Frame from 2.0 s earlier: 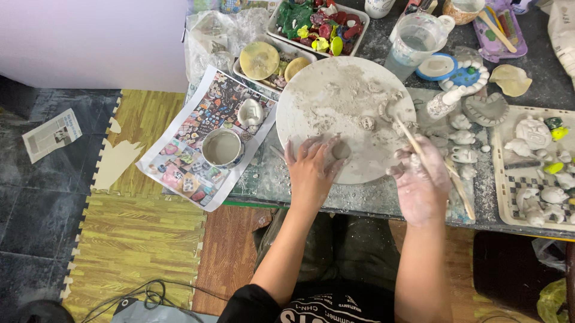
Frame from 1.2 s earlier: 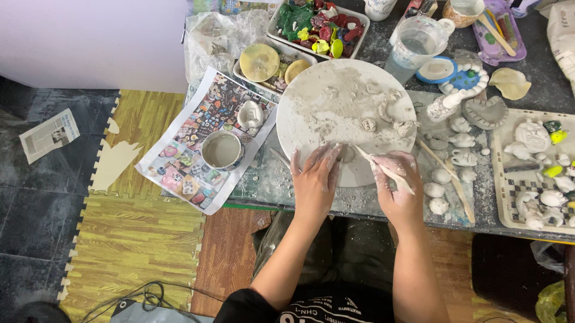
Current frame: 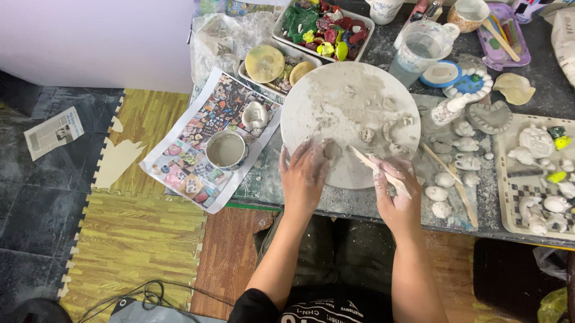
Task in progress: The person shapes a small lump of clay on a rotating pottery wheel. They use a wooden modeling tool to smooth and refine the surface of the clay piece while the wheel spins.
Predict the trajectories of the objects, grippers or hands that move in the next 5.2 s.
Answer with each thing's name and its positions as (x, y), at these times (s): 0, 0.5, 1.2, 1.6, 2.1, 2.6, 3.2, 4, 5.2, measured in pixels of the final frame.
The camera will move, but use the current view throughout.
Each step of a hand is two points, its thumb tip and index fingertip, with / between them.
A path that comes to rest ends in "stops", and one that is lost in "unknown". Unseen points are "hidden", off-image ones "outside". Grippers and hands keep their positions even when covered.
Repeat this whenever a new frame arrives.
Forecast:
wooden modeling tool: (380, 170) (374, 167) (370, 170) (373, 171) (371, 171) (365, 171) (370, 172) (374, 174) (367, 177)
small round gray clay piece: (332, 151) (339, 156) (341, 155) (341, 156) (336, 154) (336, 155) (335, 156) (338, 156) (340, 160)
left hand: (326, 168)/(322, 145) (328, 165)/(327, 151) (338, 180)/(333, 155) (342, 177)/(330, 151) (337, 167)/(327, 142) (335, 167)/(328, 148) (336, 170)/(325, 141) (338, 170)/(325, 142) (339, 173)/(334, 151)
right hand: (378, 170)/(378, 160) (371, 170)/(370, 157) (368, 175)/(366, 163) (370, 174)/(368, 161) (370, 173)/(367, 162) (360, 176)/(358, 165) (366, 174)/(363, 164) (373, 176)/(371, 166) (361, 182)/(361, 171)

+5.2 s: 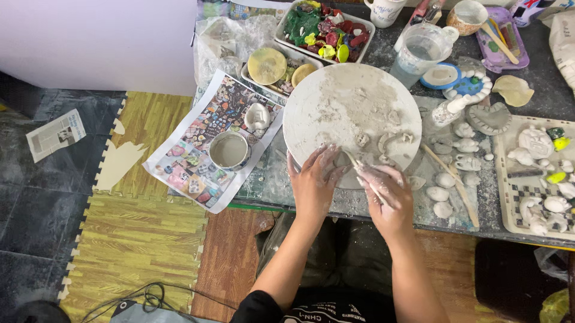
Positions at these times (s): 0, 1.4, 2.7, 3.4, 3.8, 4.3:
wooden modeling tool: (367, 177) (374, 172) (382, 176) (388, 189) (397, 175) (386, 162)
left hand: (339, 173)/(334, 151) (336, 172)/(330, 144) (336, 166)/(328, 143) (344, 182)/(337, 155) (337, 167)/(334, 138) (345, 181)/(335, 148)
right hand: (361, 181)/(361, 171) (374, 176)/(369, 166) (380, 178)/(380, 167) (384, 190)/(387, 184) (396, 176)/(397, 168) (389, 160)/(386, 160)

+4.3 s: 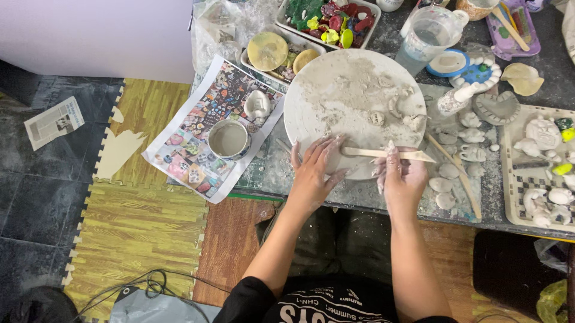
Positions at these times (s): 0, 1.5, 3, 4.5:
wooden modeling tool: (388, 154) (405, 154) (408, 155) (433, 158)
small round gray clay piece: (349, 148) (357, 150) (360, 151) hidden
left hand: (346, 173)/(336, 139) (348, 170)/(349, 148) (349, 173)/(350, 149) (371, 175)/(371, 143)
right hand: (391, 152)/(388, 152) (411, 151)/(409, 152) (412, 151)/(410, 150) (443, 155)/(441, 154)

